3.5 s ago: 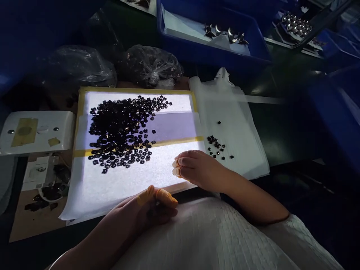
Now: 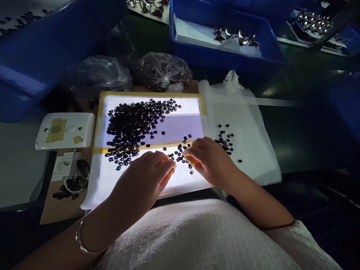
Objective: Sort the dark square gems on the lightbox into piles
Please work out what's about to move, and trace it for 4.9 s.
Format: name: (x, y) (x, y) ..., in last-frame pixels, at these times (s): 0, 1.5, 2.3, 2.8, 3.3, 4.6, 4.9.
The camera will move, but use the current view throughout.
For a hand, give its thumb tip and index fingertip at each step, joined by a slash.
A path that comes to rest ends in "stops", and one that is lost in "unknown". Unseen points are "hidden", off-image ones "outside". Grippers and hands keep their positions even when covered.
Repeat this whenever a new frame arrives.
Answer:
small batch of dark square gems: (182, 153) (185, 154) (175, 158) (175, 158) (175, 158) (188, 154) (186, 155)
left hand: (168, 169)/(171, 171) (171, 153)/(172, 154) (162, 171)/(176, 179) unknown
right hand: (191, 156)/(187, 161) (199, 151)/(191, 151) (171, 191)/(163, 194) (198, 164)/(189, 164) (200, 163)/(194, 165) (203, 160)/(201, 163) (192, 157)/(189, 160)

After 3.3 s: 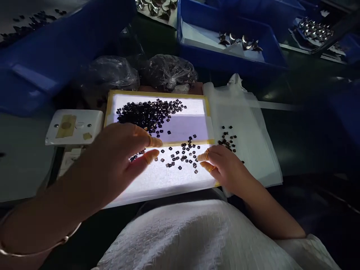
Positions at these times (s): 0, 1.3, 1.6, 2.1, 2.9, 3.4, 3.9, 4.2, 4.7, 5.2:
small batch of dark square gems: (184, 157) (193, 153) (192, 154) (191, 155) (189, 156) (186, 155) (182, 157) (178, 159) (175, 158) (172, 161)
left hand: (149, 148)/(151, 145) (181, 164)/(184, 163) (181, 162)/(183, 164) (182, 163)/(182, 166) (177, 160)/(179, 160) (173, 160)/(175, 158) (173, 157)/(175, 161) (169, 157)/(170, 157) (163, 180)/(168, 183) (161, 170)/(164, 166)
right hand: (205, 163)/(199, 164) (208, 160)/(205, 163) (197, 157)/(194, 159) (201, 155)/(198, 158) (196, 158)/(195, 162) (193, 163)/(191, 165) (186, 160)/(184, 159) (183, 161)/(182, 160) (191, 163)/(189, 166) (180, 170)/(179, 170)

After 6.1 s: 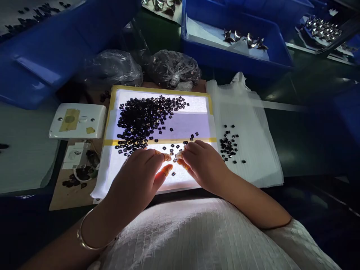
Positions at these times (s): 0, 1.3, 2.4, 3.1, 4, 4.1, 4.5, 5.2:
small batch of dark square gems: (174, 157) (192, 156) (189, 156) (188, 157) (189, 162) (188, 162) (182, 163) (191, 166)
left hand: (167, 166)/(167, 162) (190, 157)/(188, 159) (177, 160)/(180, 157) (170, 170)/(177, 169) (179, 151)/(178, 154) (180, 154)/(179, 156) (168, 164)/(171, 157) (168, 164)/(170, 166)
right hand: (180, 159)/(182, 162) (196, 159)/(191, 160) (203, 158)/(199, 161) (207, 161)/(197, 162) (202, 152)/(193, 153) (201, 155)/(192, 158) (190, 159)/(185, 162) (208, 153)/(203, 157)

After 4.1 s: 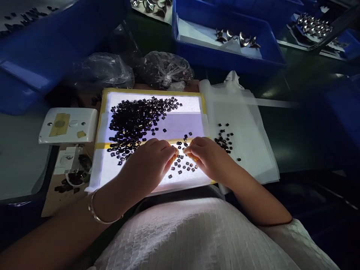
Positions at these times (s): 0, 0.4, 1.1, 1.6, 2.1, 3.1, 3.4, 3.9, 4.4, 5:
left hand: (173, 155)/(173, 157) (162, 165)/(164, 158) (162, 166)/(164, 167) (174, 177)/(174, 162) (180, 174)/(178, 163) (170, 176)/(165, 180) (171, 180)/(164, 181) (170, 179)/(168, 174) (171, 183)/(168, 188) (175, 181)/(186, 200)
right hand: (195, 155)/(187, 158) (185, 159)/(179, 162) (202, 153)/(197, 157) (200, 167)/(190, 159) (196, 171)/(188, 165) (206, 169)/(198, 158) (205, 170)/(199, 158) (193, 177)/(190, 182) (191, 175)/(190, 182) (186, 165)/(185, 171)

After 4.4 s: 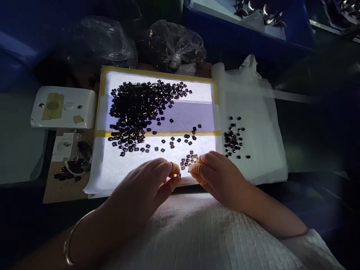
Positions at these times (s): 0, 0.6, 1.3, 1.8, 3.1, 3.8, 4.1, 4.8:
left hand: (177, 178)/(173, 183) (183, 178)/(194, 198) (182, 177)/(194, 189) (181, 175)/(192, 186) (183, 169)/(195, 183) (183, 170)/(194, 182) (181, 171)/(194, 183) (181, 174)/(194, 186)
right hand: (199, 171)/(197, 178) (194, 160)/(192, 165) (200, 158)/(196, 166) (189, 155)/(193, 164) (218, 152)/(203, 149) (208, 169)/(198, 148) (207, 166)/(198, 148) (202, 168)/(200, 174)

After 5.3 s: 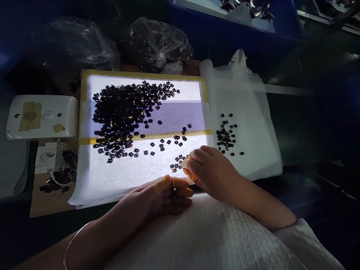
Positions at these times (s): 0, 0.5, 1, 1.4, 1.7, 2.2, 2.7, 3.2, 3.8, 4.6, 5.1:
small batch of dark square gems: (179, 163) (179, 163) (179, 163) (179, 163) (179, 163) (179, 163) (179, 163) (179, 163) (184, 164) outside hidden
right hand: (192, 168)/(192, 174) (200, 166)/(194, 167) (199, 166)/(199, 169) (202, 168)/(205, 177) (203, 162)/(202, 167) (205, 167)/(207, 167) (199, 164)/(202, 163) (198, 159)/(188, 159) (186, 171)/(181, 172) unknown

